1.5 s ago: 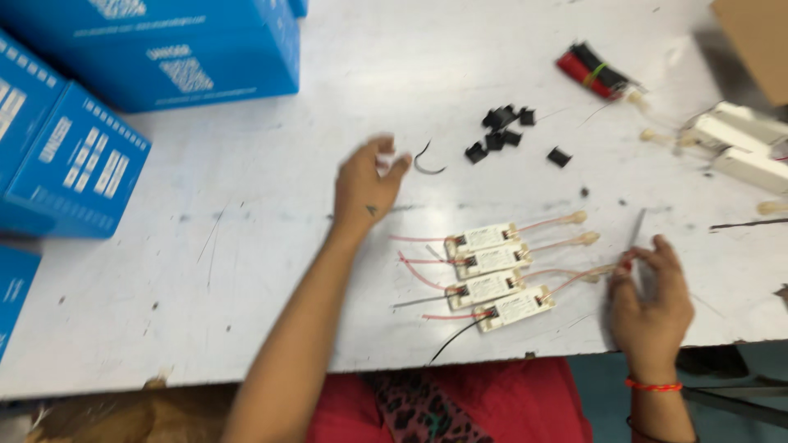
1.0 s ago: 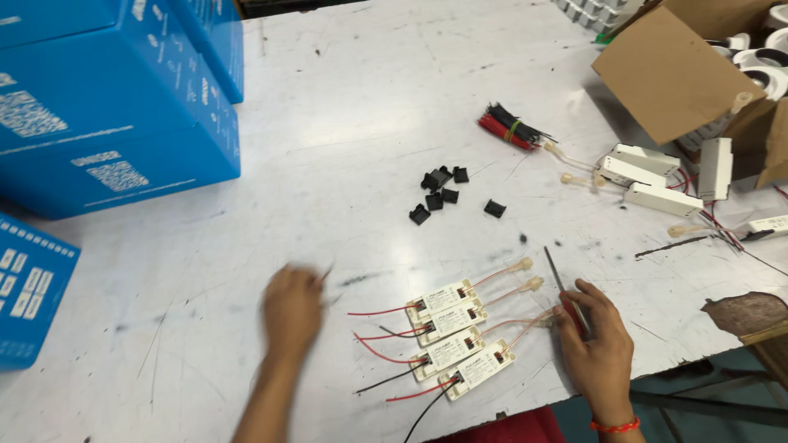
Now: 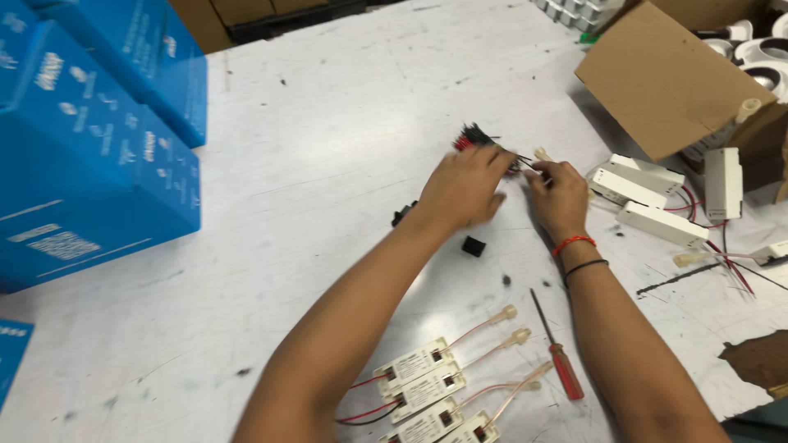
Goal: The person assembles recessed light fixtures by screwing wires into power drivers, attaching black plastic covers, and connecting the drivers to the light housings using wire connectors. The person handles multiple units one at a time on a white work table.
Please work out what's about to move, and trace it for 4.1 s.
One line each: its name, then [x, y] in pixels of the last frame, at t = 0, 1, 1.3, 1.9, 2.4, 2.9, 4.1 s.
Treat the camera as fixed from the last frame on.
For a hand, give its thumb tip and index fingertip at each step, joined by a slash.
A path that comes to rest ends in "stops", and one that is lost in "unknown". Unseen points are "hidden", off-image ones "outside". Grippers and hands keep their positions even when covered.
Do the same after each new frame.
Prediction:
red-handled screwdriver: [557, 351] [557, 351] [557, 351] [601, 368] [470, 384] [418, 392] [396, 399]
short black wire: [526, 161] [484, 355] [433, 376] [343, 411] hidden hidden hidden
left hand: [500, 196]/[514, 154] [424, 381]/[438, 367] outside [325, 423]/[329, 415] [329, 424]/[324, 426] [328, 428]/[321, 432] [338, 436]/[328, 440]
right hand: [521, 158]/[528, 154] [530, 366]/[537, 371] outside/[442, 433] [572, 393]/[589, 386] [435, 405]/[445, 372] [388, 413]/[392, 373] [366, 416]/[363, 381]

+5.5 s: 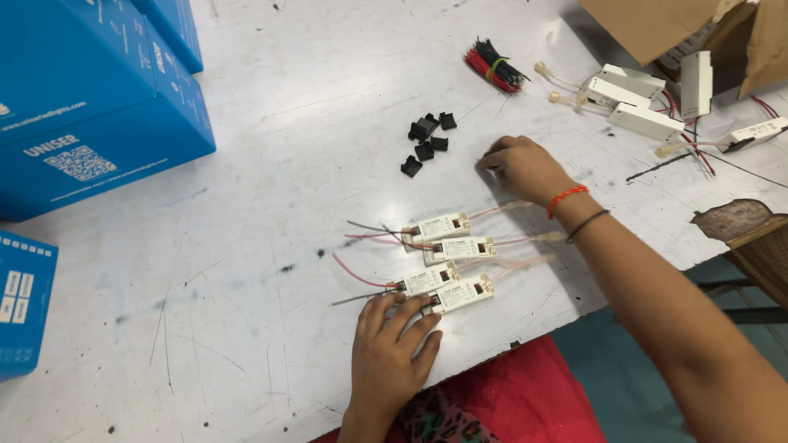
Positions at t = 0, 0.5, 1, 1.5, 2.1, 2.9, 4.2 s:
white power driver: [459, 294] [462, 290] [467, 306] [470, 302] [471, 314] [470, 327] [476, 325]
black plastic cover: [486, 161] [493, 268] [496, 301] [494, 298] [497, 310] [494, 327] [495, 329]
left hand: [437, 335]/[433, 319] [478, 321]/[464, 291] [475, 322]/[474, 299] [469, 320]/[472, 301] [480, 328]/[467, 298] [489, 345]/[467, 305] [488, 338]/[476, 312]
right hand: [494, 170]/[471, 158] [503, 277]/[499, 247] [494, 322]/[501, 286] [498, 322]/[500, 284] [504, 336]/[505, 296] [505, 345]/[503, 333] [500, 336]/[489, 309]

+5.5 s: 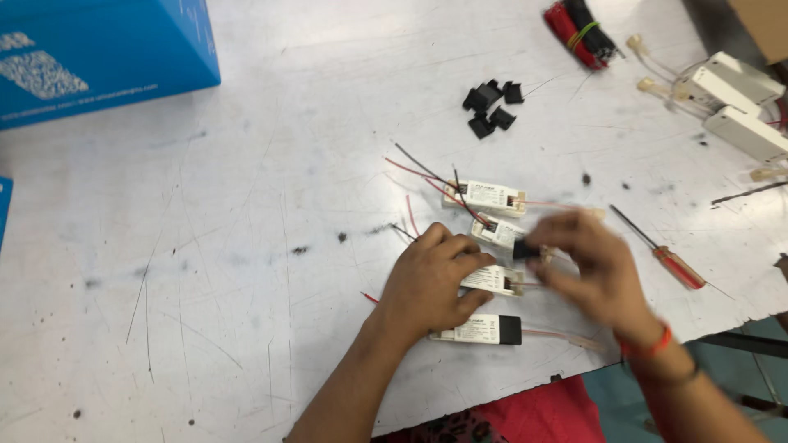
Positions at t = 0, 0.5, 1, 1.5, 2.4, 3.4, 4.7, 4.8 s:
white power driver: [505, 234] [505, 234] [505, 234] [505, 234] [505, 234] [505, 234] [503, 257] [493, 260]
white power driver: [484, 278] [493, 291] [491, 292] [488, 302] [478, 298] [475, 301] [469, 320] [469, 320]
black plastic cover: [526, 249] [526, 299] [525, 302] [518, 311] [508, 316] [508, 324] stops
black plastic cover: [475, 101] [475, 101] [475, 101] [475, 101] [475, 101] [475, 101] [540, 150] [550, 206]
left hand: [487, 299]/[491, 262] [495, 315]/[499, 276] [493, 315]/[496, 276] [515, 329]/[498, 273] [502, 326]/[487, 282] [491, 319]/[482, 276] [482, 269]/[503, 244] [472, 273]/[490, 247]
right hand: [529, 267]/[528, 236] [537, 320]/[542, 302] [533, 324]/[532, 297] [526, 328]/[525, 314] [515, 311]/[507, 283] [511, 274]/[496, 292] [533, 172]/[527, 144] [550, 212]/[547, 183]

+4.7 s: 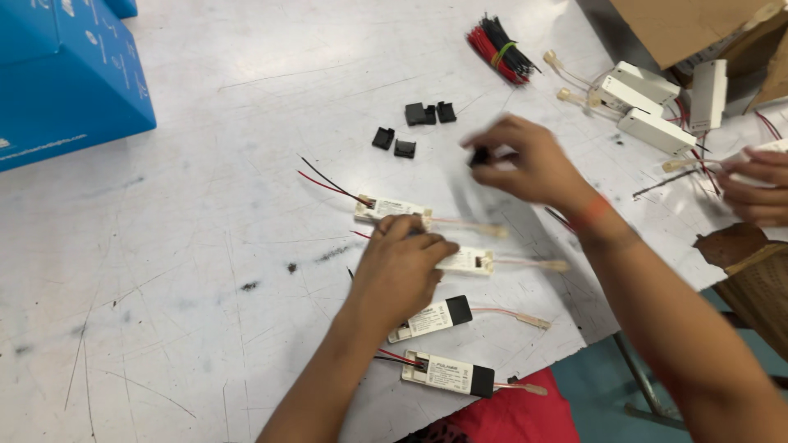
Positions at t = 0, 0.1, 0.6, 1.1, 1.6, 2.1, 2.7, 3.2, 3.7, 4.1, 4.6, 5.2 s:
white power driver: [394, 213] [394, 213] [394, 213] [394, 213] [394, 213] [394, 213] [394, 213] [381, 221] [372, 213] [364, 218] [381, 217] [384, 215]
white power driver: [456, 260] [446, 264] [446, 263] [444, 265] [444, 275] [452, 272] [446, 277] [439, 268] stops
short black wire: [330, 181] [330, 181] [330, 181] [330, 181] [330, 181] [330, 181] [330, 181] [330, 181] [302, 179] [302, 182] [305, 207] [305, 210]
black plastic cover: [479, 156] [492, 207] [473, 264] [471, 265] [463, 275] [469, 278] [467, 278] [472, 259] stops
black plastic cover: [405, 149] [405, 149] [405, 149] [405, 149] [405, 149] [405, 149] [405, 149] [405, 149] [401, 151] [363, 216] [383, 217] [379, 219]
left hand: [438, 274]/[455, 248] [429, 279]/[443, 252] [430, 281]/[441, 253] [427, 280]/[440, 252] [465, 291]/[449, 254] [451, 286]/[447, 269] [455, 288]/[450, 265] [387, 221]/[383, 209] [391, 239]/[378, 240] [388, 239]/[389, 234] [404, 233]/[404, 200] [403, 228]/[401, 203]
right hand: [474, 178]/[465, 152] [493, 213]/[486, 186] [482, 288]/[487, 268] [480, 284]/[484, 269] [473, 294]/[478, 280] [471, 289]/[465, 258] [473, 284]/[466, 265] [471, 211]/[462, 206] [445, 163]/[434, 150] [439, 216]/[434, 197] [441, 225]/[441, 207] [446, 230]/[445, 212]

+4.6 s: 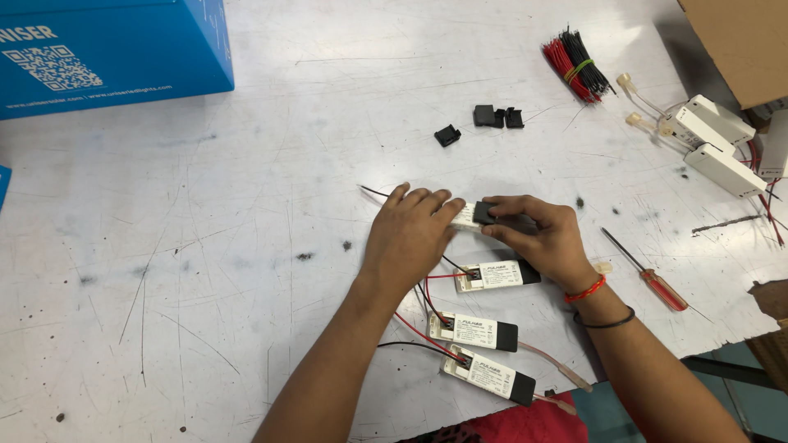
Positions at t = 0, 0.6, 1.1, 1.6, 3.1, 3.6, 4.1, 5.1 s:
white power driver: [458, 213] [462, 213] [461, 221] [460, 222] [457, 211] [455, 213] [451, 213] [487, 232]
black plastic cover: [485, 213] [489, 215] [486, 224] [484, 225] [485, 208] [479, 211] [478, 211] [518, 228]
black plastic cover: [447, 135] [447, 135] [447, 135] [447, 135] [447, 135] [447, 135] [447, 135] [487, 147]
left hand: [453, 234]/[459, 201] [453, 229]/[454, 204] [464, 238]/[465, 208] [461, 242]/[463, 209] [466, 233]/[462, 197] [463, 234]/[458, 198] [459, 235]/[455, 200] [459, 217]/[448, 219]
right hand: [490, 232]/[493, 215] [495, 238]/[498, 220] [493, 231]/[492, 216] [486, 239]/[482, 217] [493, 229]/[486, 203] [539, 126]/[509, 176] [555, 102]/[513, 158] [469, 159]/[476, 134]

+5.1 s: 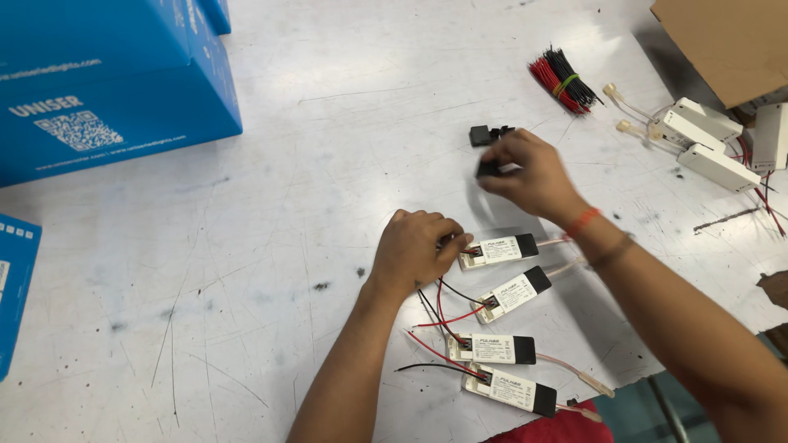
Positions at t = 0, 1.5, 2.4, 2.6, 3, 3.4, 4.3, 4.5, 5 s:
white power driver: [497, 251] [505, 239] [502, 233] [504, 226] [506, 213] stops
white power driver: [511, 295] [511, 295] [511, 295] [511, 295] [511, 295] [509, 271] [517, 291] [506, 278] [497, 271]
black plastic cover: [527, 245] [535, 236] [532, 231] [533, 225] [535, 213] stops
black plastic cover: [489, 170] [481, 239] [476, 233] [478, 226] [481, 209] stops
black plastic cover: [507, 130] [507, 130] [507, 130] [507, 130] [507, 130] [507, 130] [488, 270] [485, 265] [480, 260]
left hand: [469, 239]/[458, 241] [453, 238]/[445, 234] [430, 213]/[434, 201] [412, 217]/[420, 195] [470, 267]/[457, 255] [477, 245]/[457, 259] [474, 280]/[469, 271] [458, 261]/[456, 256] [459, 257]/[456, 255]
right hand: [473, 182]/[478, 158] [636, 125]/[576, 172] [495, 152]/[490, 182] [443, 235]/[451, 225] [489, 130]/[485, 132] [521, 119]/[520, 94] [502, 271]/[502, 267] [496, 285]/[497, 275] [484, 277]/[479, 250]

